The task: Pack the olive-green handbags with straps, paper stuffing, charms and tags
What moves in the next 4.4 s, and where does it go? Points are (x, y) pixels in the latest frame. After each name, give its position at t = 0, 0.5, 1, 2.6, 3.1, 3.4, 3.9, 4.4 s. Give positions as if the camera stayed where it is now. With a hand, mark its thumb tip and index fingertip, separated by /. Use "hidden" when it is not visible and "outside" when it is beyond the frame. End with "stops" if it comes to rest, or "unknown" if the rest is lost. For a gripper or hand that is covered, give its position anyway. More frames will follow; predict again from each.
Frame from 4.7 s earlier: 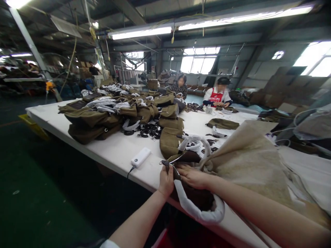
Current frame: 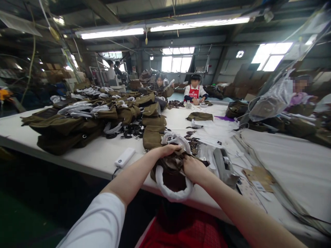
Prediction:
olive-green handbag with white-wrapped handles: (173, 176) (175, 170) (176, 171) (180, 176) (186, 178) (185, 175) (181, 171) (179, 171)
left hand: (181, 149)/(182, 155) (181, 159)/(184, 157) (185, 163)/(186, 157) (206, 169)/(197, 170) (181, 163)/(175, 166) (154, 154)/(148, 159) (154, 153)/(149, 144) (163, 163)/(161, 155)
right hand: (183, 164)/(182, 164) (186, 161)/(182, 158) (187, 165)/(186, 166) (205, 160)/(201, 159) unknown

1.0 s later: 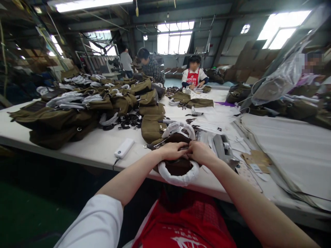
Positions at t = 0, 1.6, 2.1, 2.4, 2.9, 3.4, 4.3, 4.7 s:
olive-green handbag with white-wrapped handles: (177, 160) (182, 165) (187, 166) (187, 164) (182, 160) (180, 160) (179, 157) (169, 157)
brown patterned bag charm: hidden hidden hidden (195, 177) (193, 172) (193, 171) (196, 171) (186, 170)
left hand: (186, 151)/(187, 145) (208, 157)/(198, 158) (182, 153)/(175, 155) (153, 144)/(147, 150) (153, 143)/(147, 134) (164, 152)/(161, 145) (192, 174)/(195, 169) (186, 170)/(187, 168)
right hand: (188, 153)/(187, 155) (208, 147)/(202, 147) unknown

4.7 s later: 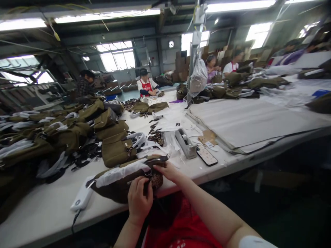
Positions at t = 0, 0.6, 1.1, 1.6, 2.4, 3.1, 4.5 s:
brown patterned bag charm: (156, 180) (154, 182) (154, 182) (154, 182) (154, 182) (152, 182) (154, 187)
thin plastic tag loop: hidden hidden hidden (185, 196) (163, 214) (148, 182) (151, 183)
left hand: (149, 184)/(150, 181) (165, 212)/(169, 212) (167, 213)/(170, 214) (177, 208)/(179, 201) (161, 218)/(163, 221) (139, 185)/(141, 180) (147, 185)/(146, 180)
right hand: (154, 167)/(151, 158) (193, 168)/(193, 170) (198, 173)/(198, 175) (188, 202)/(191, 206) (166, 214)/(163, 218) (150, 182)/(153, 184) (153, 182)/(154, 184)

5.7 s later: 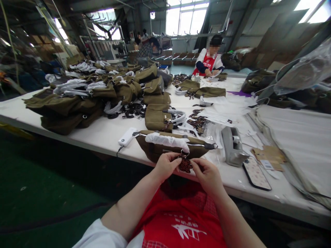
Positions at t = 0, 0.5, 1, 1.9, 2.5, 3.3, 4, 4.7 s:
brown patterned bag charm: (185, 165) (184, 168) (185, 168) (185, 169) (181, 162) (184, 167) (186, 172) (185, 162)
thin plastic tag loop: (188, 160) (187, 161) (186, 160) (184, 159) (183, 157) (183, 153) (183, 154) (190, 156)
left hand: (184, 159)/(186, 157) (183, 159)/(185, 159) (182, 160)/(184, 159) (183, 155)/(183, 161) (174, 150)/(176, 152) (182, 157)/(184, 157) (186, 157)/(186, 157) (181, 146)/(183, 149)
right hand: (191, 162)/(189, 164) (190, 164)/(187, 165) (189, 165)/(186, 166) (187, 165)/(183, 164) (190, 163)/(186, 162) (187, 155)/(185, 157) (185, 155)/(184, 157) (200, 164)/(196, 164)

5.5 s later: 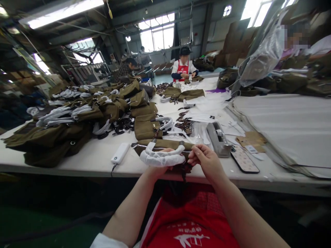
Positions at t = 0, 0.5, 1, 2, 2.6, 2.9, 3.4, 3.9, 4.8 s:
olive-green handbag with white-wrapped handles: (167, 157) (165, 157) (166, 157) (168, 156) (167, 155) (169, 158) (165, 159) (165, 160) (168, 166)
brown patterned bag charm: (186, 167) (187, 167) hidden hidden hidden (178, 168) (176, 169) (181, 174) hidden
thin plastic tag loop: (191, 151) (188, 155) (186, 155) (182, 156) (183, 154) hidden hidden hidden hidden
left hand: (180, 154)/(182, 158) (187, 156)/(184, 159) unknown
right hand: (192, 147)/(192, 151) (191, 153)/(190, 154) (188, 154)/(186, 158) (183, 156)/(183, 156) (184, 155)/(183, 158) (186, 165)/(183, 152) (171, 144)/(168, 143) (175, 130)/(171, 137) (171, 151)/(172, 154)

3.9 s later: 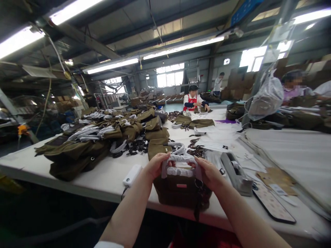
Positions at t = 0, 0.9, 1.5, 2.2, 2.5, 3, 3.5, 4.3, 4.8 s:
olive-green handbag with white-wrapped handles: (182, 186) (189, 191) (164, 237) (149, 233) (144, 238) (145, 235) (146, 242) stops
white serrated plastic handle tie: hidden hidden (203, 174) outside (142, 200) (144, 210) (150, 209) (153, 215) (151, 216)
left hand: (169, 152)/(171, 165) (187, 175)/(183, 179) (159, 212)/(154, 218) (139, 193)/(142, 204) (140, 200)/(138, 197) (142, 196)/(147, 196) (147, 202)/(152, 207) (151, 204)/(152, 215) (151, 203)/(148, 216)
right hand: (194, 156)/(190, 162) (191, 174)/(191, 178) (205, 182)/(205, 179) (158, 247)/outside (143, 210)/(143, 220) (152, 241)/(144, 233) (149, 196)/(152, 200) (148, 197)/(152, 203) (151, 203)/(152, 207)

